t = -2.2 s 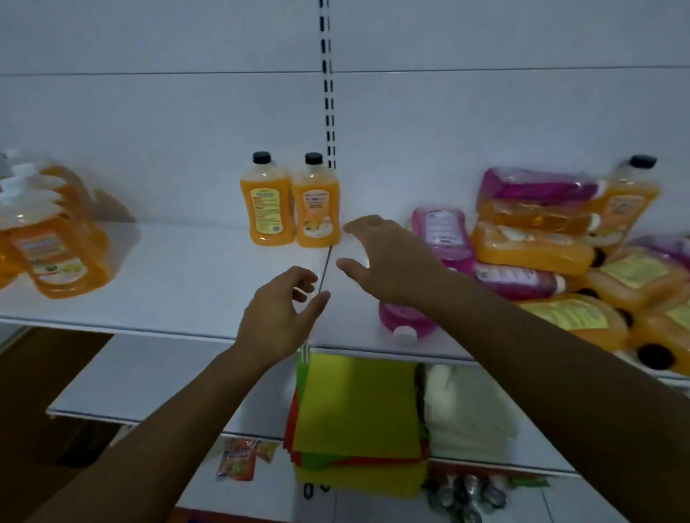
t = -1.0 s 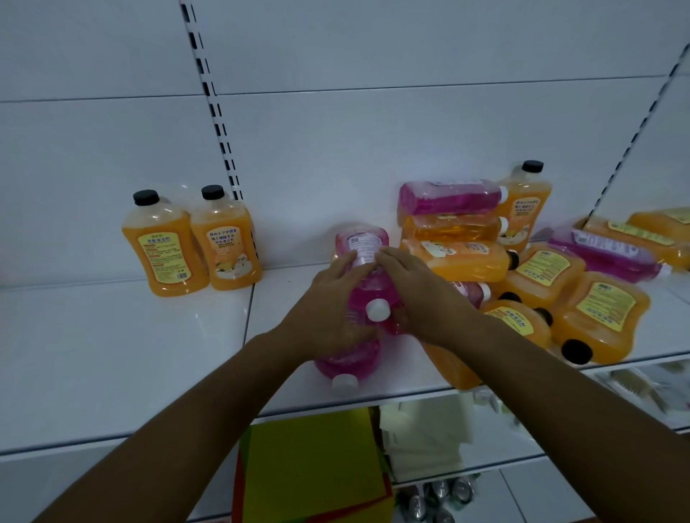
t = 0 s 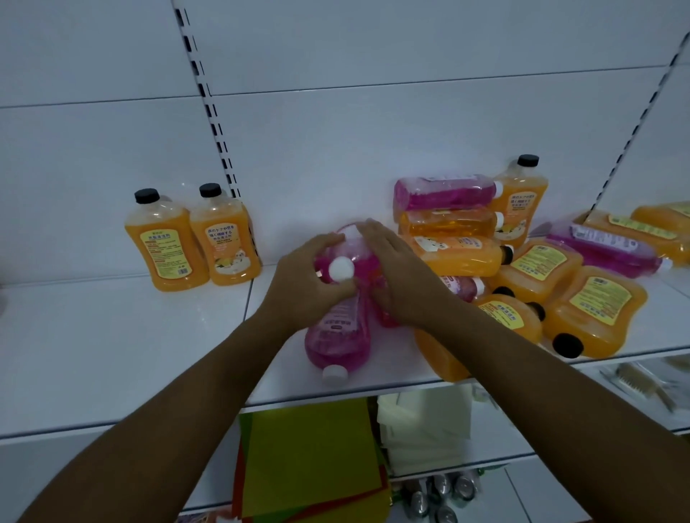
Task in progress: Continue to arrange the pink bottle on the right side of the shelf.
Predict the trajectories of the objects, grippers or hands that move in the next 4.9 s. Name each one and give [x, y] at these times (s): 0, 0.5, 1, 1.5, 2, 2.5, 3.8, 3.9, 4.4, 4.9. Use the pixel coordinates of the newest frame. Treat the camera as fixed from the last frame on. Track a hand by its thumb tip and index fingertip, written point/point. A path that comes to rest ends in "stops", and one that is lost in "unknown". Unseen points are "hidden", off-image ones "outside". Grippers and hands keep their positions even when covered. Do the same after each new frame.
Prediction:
pink bottle with white cap: [347, 262] [302, 261] [412, 219] outside outside outside outside stops
left hand: [359, 279]/[344, 234] [252, 216]/[273, 235] [407, 186]/[400, 180] outside outside outside outside outside outside [640, 250]/[606, 223]
right hand: [361, 279]/[361, 220] [323, 292]/[335, 236] [411, 269]/[434, 230] outside outside outside outside outside outside [635, 273]/[626, 235]

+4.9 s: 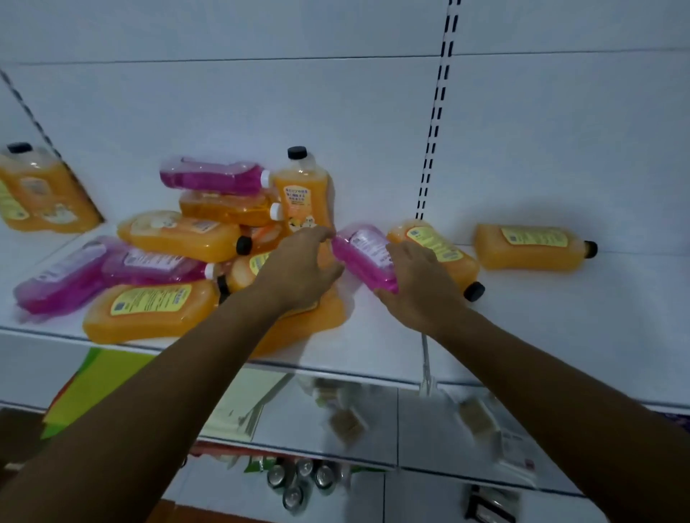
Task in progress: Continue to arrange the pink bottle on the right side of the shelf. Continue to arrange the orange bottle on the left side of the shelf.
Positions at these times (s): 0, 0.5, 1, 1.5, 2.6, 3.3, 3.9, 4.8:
pink bottle with white cap: [367, 256] [380, 266] [438, 259] outside outside hidden hidden hidden
orange bottle with black cap: [439, 256] [439, 256] [439, 256] [439, 256] [439, 256] [442, 259] [444, 226] [12, 264]
left hand: [345, 260]/[335, 226] [375, 289]/[392, 229] [448, 238]/[459, 230] outside outside [411, 263]/[434, 222] [422, 234]/[426, 208] [32, 259]/[42, 237]
right hand: [373, 287]/[388, 246] [369, 282]/[388, 238] [458, 204]/[495, 192] outside outside [474, 263]/[467, 223] [446, 243]/[452, 215] [39, 222]/[46, 180]

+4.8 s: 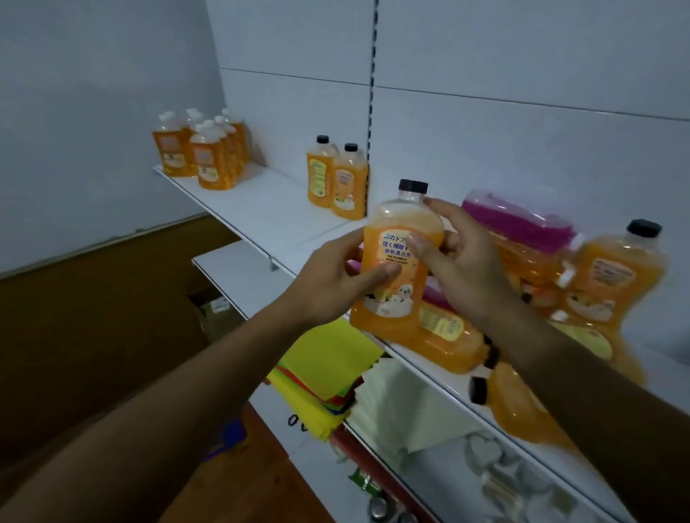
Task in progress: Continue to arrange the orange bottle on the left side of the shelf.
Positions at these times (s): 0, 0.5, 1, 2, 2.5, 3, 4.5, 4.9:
orange bottle with black cap: [397, 264] [314, 191] [366, 194] [380, 189] stops
pink bottle with white cap: [359, 261] [359, 261] [359, 261] [353, 269] [348, 264] [352, 207] hidden hidden
left hand: [397, 261]/[394, 240] [310, 193]/[312, 175] [361, 198]/[362, 188] [359, 235]/[363, 230] [341, 237]/[349, 242] [328, 187]/[341, 192] unknown
right hand: [412, 232]/[422, 197] [318, 175]/[331, 153] [368, 186]/[375, 168] [359, 244]/[359, 232] [344, 281]/[344, 233] [363, 188]/[370, 189] unknown

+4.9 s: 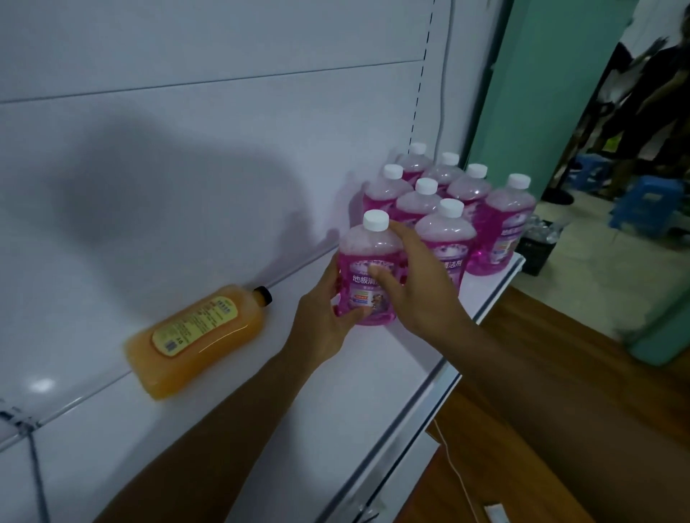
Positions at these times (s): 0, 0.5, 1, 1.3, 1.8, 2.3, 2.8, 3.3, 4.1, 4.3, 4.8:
orange bottle with black cap: [198, 338] [204, 331] [209, 370] [195, 413] outside hidden hidden hidden hidden hidden hidden
left hand: [371, 304]/[350, 258] [254, 326]/[228, 280] [216, 391]/[173, 356] [170, 419]/[150, 428] outside unknown
right hand: [370, 263]/[386, 224] [358, 279]/[373, 218] [246, 377]/[260, 343] [185, 385]/[220, 360] outside/[9, 419] unknown

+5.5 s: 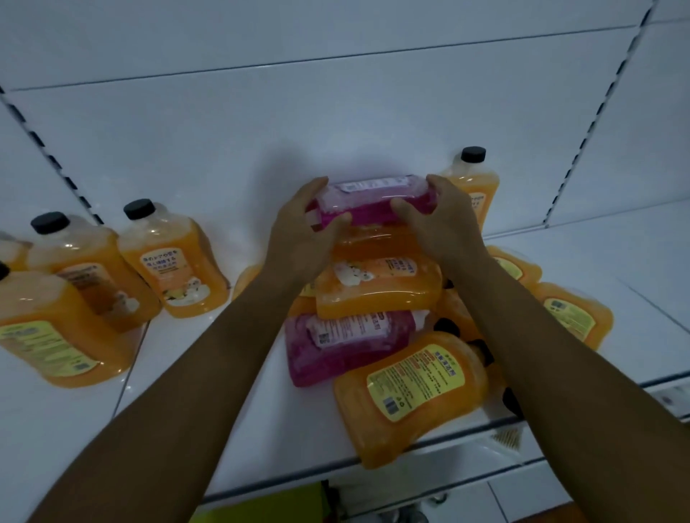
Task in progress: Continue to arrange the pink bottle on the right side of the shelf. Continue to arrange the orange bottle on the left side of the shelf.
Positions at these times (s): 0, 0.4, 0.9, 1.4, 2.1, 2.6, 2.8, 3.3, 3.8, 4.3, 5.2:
pink bottle with white cap: [372, 201] [373, 197] [557, 198] outside outside outside outside outside hidden hidden hidden
orange bottle with black cap: [377, 284] [377, 284] [377, 284] [377, 284] [377, 284] [377, 284] [377, 284] [377, 284] [377, 284] [381, 281] [179, 306]
left hand: [348, 210]/[325, 175] [323, 196]/[318, 185] [533, 260]/[519, 194] outside outside outside outside outside/[686, 229] [499, 298]/[465, 258] [368, 309]/[333, 253] [200, 346]/[161, 311]
right hand: [394, 195]/[416, 179] [396, 190]/[436, 149] [583, 163]/[649, 109] outside outside outside outside outside [534, 276]/[523, 231] [400, 311]/[409, 248] [162, 300]/[193, 216]

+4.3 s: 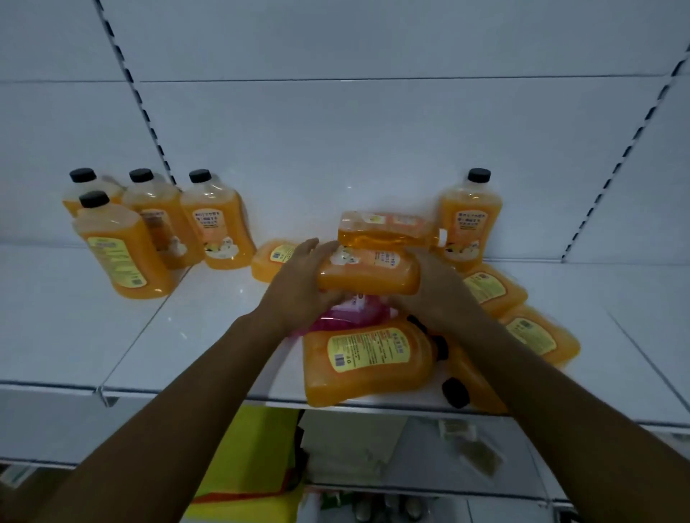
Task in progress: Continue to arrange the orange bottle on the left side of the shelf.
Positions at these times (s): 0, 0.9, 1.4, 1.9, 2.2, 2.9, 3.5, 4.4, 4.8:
orange bottle with black cap: [369, 270] [208, 249] [177, 249] [178, 250] [178, 250] [178, 250] [178, 250] hidden hidden
clear orange bottle with white cap: [388, 231] [388, 231] [388, 231] [388, 231] [385, 240] [358, 236] outside outside outside
left hand: [351, 289]/[334, 238] [214, 282]/[196, 253] [210, 290]/[189, 258] [277, 280]/[261, 255] [363, 263]/[345, 207] [334, 256]/[328, 218] [6, 347]/outside outside outside
right hand: [376, 296]/[401, 247] [195, 240]/[230, 185] [155, 256]/[165, 190] [274, 239]/[297, 190] [400, 253]/[428, 211] [374, 248]/[399, 208] outside outside outside

